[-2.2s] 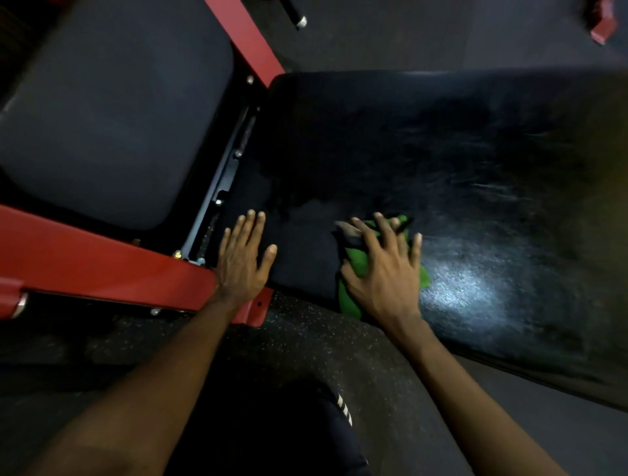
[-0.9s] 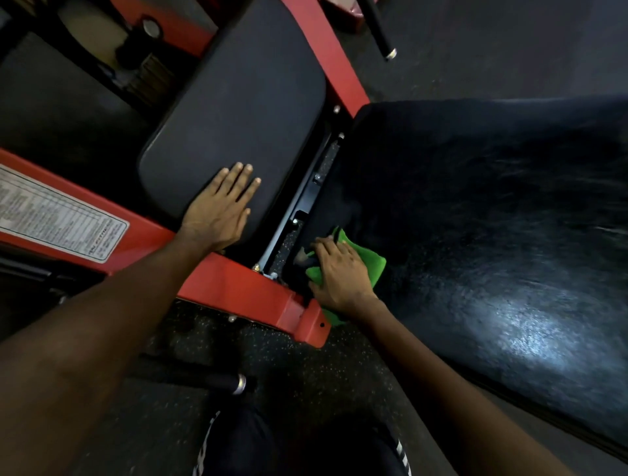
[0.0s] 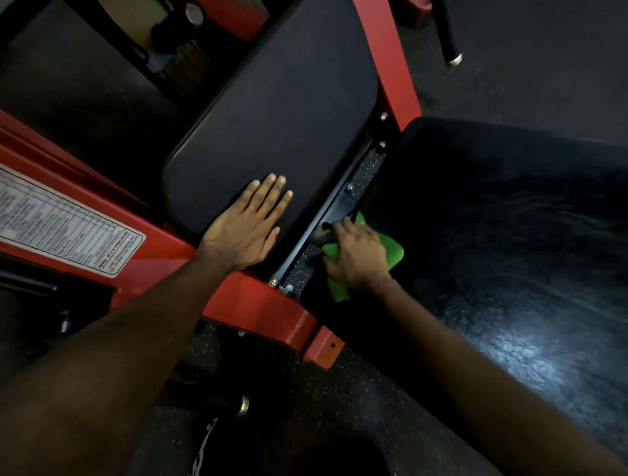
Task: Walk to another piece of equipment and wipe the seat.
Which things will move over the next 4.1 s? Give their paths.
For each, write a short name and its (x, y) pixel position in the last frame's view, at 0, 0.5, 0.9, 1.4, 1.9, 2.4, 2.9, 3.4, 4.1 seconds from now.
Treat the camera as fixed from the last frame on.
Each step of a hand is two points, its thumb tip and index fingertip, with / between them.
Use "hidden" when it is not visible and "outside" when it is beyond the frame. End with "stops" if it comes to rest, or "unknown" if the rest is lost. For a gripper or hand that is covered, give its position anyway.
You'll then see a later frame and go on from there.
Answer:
green and grey cleaning cloth: (358, 255) (336, 277) (374, 212) (395, 279) (383, 292) (438, 336) outside outside outside
left hand: (281, 224)/(287, 184) (281, 225)/(288, 184) (281, 224)/(288, 184) (281, 225)/(290, 186) (278, 225)/(288, 186) (277, 227)/(287, 187) (434, 377)/(443, 333) (469, 400)/(479, 357) (532, 427)/(544, 378)
right hand: (327, 245)/(339, 223) (301, 287)/(309, 263) (337, 210)/(356, 194) (369, 284)/(382, 250) (345, 291)/(360, 261) (387, 330)/(405, 298) outside/(594, 440) (533, 463)/(562, 423) outside

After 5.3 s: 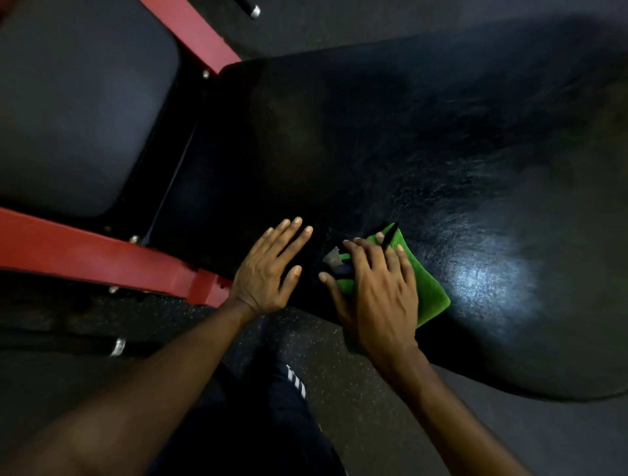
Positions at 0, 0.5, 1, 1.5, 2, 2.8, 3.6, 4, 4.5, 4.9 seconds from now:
green and grey cleaning cloth: (388, 280) (379, 278) (373, 277) (368, 273) (520, 352) (586, 264) outside outside outside outside
left hand: (298, 262)/(302, 226) (298, 263)/(302, 226) (297, 262)/(303, 228) (299, 261)/(303, 228) (387, 275)/(389, 234) (436, 287)/(431, 244) (550, 263)/(530, 219) stops
right hand: (327, 272)/(352, 245) (323, 268)/(341, 247) (323, 275)/(340, 248) (322, 275)/(337, 249) (465, 361)/(465, 304) (521, 245)/(541, 214) (616, 251)/outside (621, 204)/outside (619, 210)/outside outside

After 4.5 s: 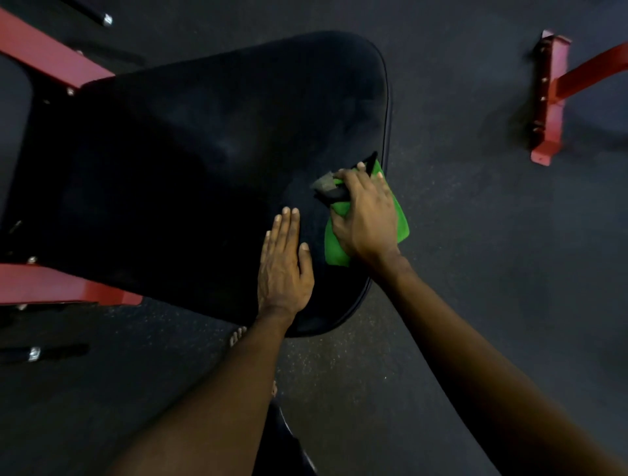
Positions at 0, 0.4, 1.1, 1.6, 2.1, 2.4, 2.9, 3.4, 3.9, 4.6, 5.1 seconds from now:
green and grey cleaning cloth: (363, 211) (368, 159) (373, 150) (373, 115) (370, 80) (381, 90) (373, 68) (351, 47) (346, 48) (329, 46) (334, 45)
left hand: (301, 244)/(290, 213) (301, 244)/(290, 214) (334, 216)/(310, 190) (349, 208)/(312, 187) (389, 196)/(336, 162) (389, 193)/(338, 160) (395, 182)/(334, 158) (393, 112)/(335, 87) stops
right hand: (334, 203)/(340, 173) (342, 155)/(350, 132) (354, 141)/(356, 117) (360, 102)/(366, 86) (363, 66)/(366, 44) (369, 75)/(373, 53) (359, 58)/(361, 40) (336, 34)/(339, 15) (328, 37)/(332, 17) (308, 36)/(315, 21) (320, 39)/(315, 18)

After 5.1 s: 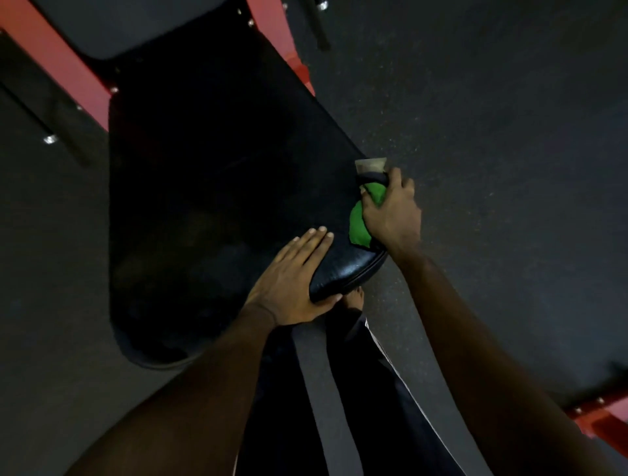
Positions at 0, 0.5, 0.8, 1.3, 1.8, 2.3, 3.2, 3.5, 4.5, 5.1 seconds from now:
green and grey cleaning cloth: (373, 204) (372, 190) (367, 181) (369, 180) (352, 157) (342, 148) (341, 146) (345, 150) (371, 165) (348, 146)
left hand: (341, 293)/(325, 232) (342, 292)/(326, 231) (345, 290)/(328, 229) (388, 258)/(350, 211) (400, 242)/(351, 203) (394, 244)/(348, 210) (393, 242)/(347, 213) (393, 240)/(345, 211) (398, 192)/(343, 183) (398, 191)/(341, 182)
right hand: (363, 191)/(385, 173) (360, 183)/(375, 162) (354, 170)/(368, 150) (359, 173)/(364, 150) (341, 147)/(346, 131) (331, 139)/(337, 122) (331, 137)/(337, 120) (337, 145)/(337, 125) (363, 169)/(340, 152) (337, 154)/(318, 141)

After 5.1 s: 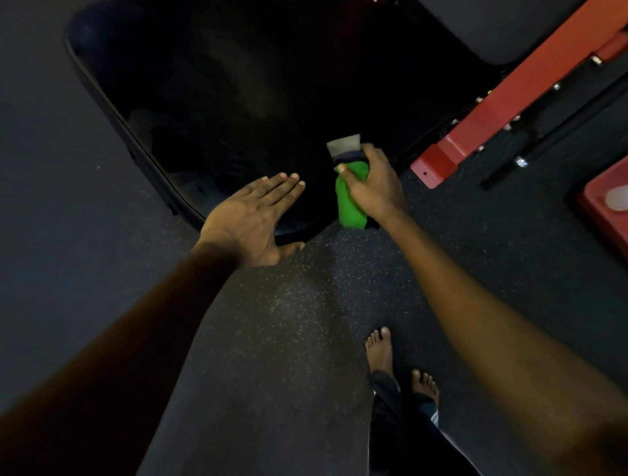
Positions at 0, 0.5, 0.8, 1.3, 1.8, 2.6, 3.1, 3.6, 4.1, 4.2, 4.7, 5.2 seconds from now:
green and grey cleaning cloth: (353, 186) (374, 169) (355, 192) (382, 155) (401, 151) (422, 141) (416, 123) (424, 126) (418, 128) (421, 126) (420, 133) (420, 128)
left hand: (307, 241)/(301, 173) (333, 224)/(305, 161) (354, 219)/(325, 156) (354, 205)/(337, 153) (370, 190)/(355, 137) (388, 175)/(381, 127) (389, 170)/(382, 123) (400, 158)/(380, 126) (399, 156)/(381, 124) (399, 157)/(381, 124) (401, 166)/(383, 119) (409, 154)/(388, 109)
right hand: (338, 174)/(350, 153) (365, 155)/(374, 134) (350, 183)/(354, 151) (377, 147)/(380, 122) (397, 144)/(403, 121) (416, 130)/(426, 114) (412, 113)/(417, 95) (415, 113)/(423, 99) (412, 106)/(420, 102) (413, 103)/(422, 99) (411, 117)/(419, 106) (411, 107)/(417, 98)

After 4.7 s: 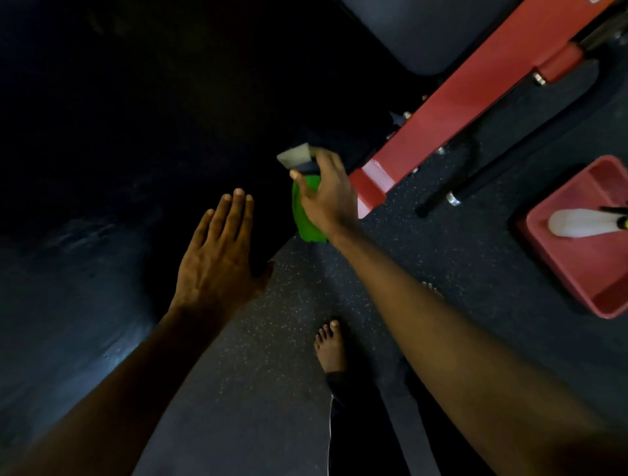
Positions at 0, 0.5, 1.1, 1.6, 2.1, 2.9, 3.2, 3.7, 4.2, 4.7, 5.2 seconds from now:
green and grey cleaning cloth: (310, 194) (311, 187) (327, 182) (328, 171) (334, 159) (356, 165) (363, 144) (373, 135) (377, 131) (377, 130) (378, 141)
left hand: (275, 257)/(242, 193) (285, 241)/(247, 177) (289, 242)/(246, 176) (316, 217)/(272, 153) (318, 206)/(273, 153) (338, 183)/(316, 127) (337, 181)/(315, 126) (338, 180)/(317, 125) (341, 178)/(317, 124) (339, 177)/(317, 123) (356, 168)/(339, 114)
right hand: (293, 175)/(307, 154) (291, 161)/(304, 142) (314, 155)/(328, 135) (305, 149)/(319, 132) (320, 142)/(333, 124) (346, 143)/(360, 128) (353, 124)/(367, 111) (368, 114)/(384, 105) (376, 109)/(393, 103) (375, 107)/(392, 100) (376, 118)/(395, 111)

